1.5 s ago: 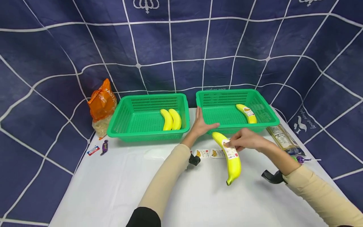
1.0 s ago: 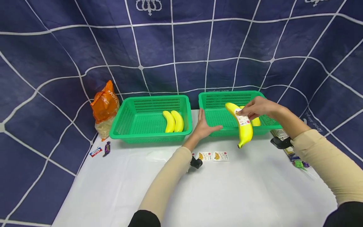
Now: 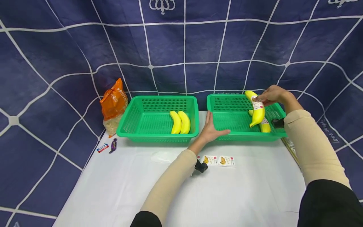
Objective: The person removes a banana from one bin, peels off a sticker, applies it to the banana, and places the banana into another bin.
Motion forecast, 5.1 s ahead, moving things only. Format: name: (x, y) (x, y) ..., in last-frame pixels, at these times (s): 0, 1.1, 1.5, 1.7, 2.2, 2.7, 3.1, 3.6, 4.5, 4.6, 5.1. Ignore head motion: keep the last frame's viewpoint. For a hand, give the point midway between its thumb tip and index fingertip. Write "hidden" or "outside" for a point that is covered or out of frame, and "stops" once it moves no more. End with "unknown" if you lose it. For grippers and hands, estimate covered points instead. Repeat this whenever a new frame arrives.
yellow banana with label: (258, 108) hidden hidden hidden hidden (257, 118) (257, 119) (263, 122) stops
left hand: (219, 120) (219, 121) (218, 121) (218, 121) (219, 121) (219, 121) (219, 121) (218, 119) (177, 114) (166, 115) (128, 120)
right hand: (256, 100) (253, 115) stops

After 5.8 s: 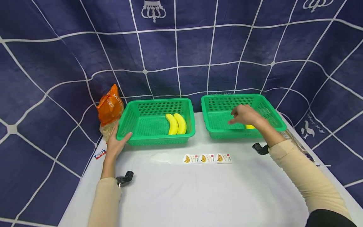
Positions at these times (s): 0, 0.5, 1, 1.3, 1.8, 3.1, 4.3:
right hand: (229, 120) (227, 119) (222, 117) (216, 116) (195, 112) (167, 105) (169, 119)

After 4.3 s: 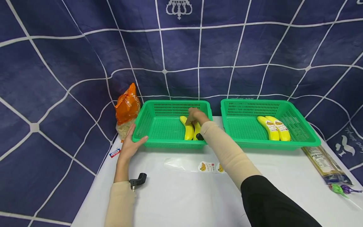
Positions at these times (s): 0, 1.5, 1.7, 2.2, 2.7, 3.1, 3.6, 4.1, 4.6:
yellow banana with green tip: (189, 128) (187, 128) (186, 126) (190, 122) (205, 122) (217, 133) (227, 160) (229, 189) (232, 197)
right hand: (186, 121) (184, 121) (184, 118) (187, 114) (201, 115) (213, 128) (222, 154) (225, 181) (229, 191)

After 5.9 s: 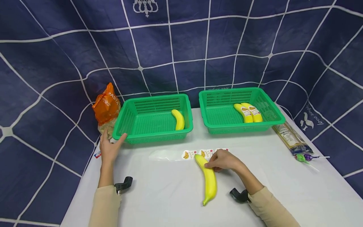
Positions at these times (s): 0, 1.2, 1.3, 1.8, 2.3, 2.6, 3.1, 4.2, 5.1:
left hand: (110, 131) (178, 165) (178, 165) unknown
right hand: (206, 170) (208, 164) (208, 164) (209, 163) (207, 155) (200, 149) (190, 152) (182, 153) (183, 153)

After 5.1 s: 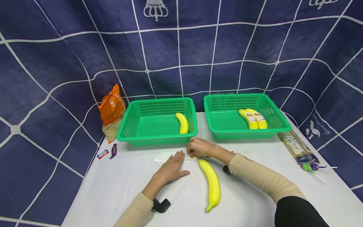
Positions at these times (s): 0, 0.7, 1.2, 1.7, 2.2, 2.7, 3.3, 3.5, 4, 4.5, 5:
white sticker with banana picture: (193, 156) (199, 154) (205, 153) (210, 152) (212, 154) (214, 159) (215, 174) (215, 175) stops
left hand: (185, 165) (184, 165) (183, 164) (181, 162) (180, 162) (194, 167) (208, 176) unknown
right hand: (187, 157) (194, 154) (199, 153) (205, 147) (208, 149) (210, 153) (209, 166) (209, 168) (209, 170) stops

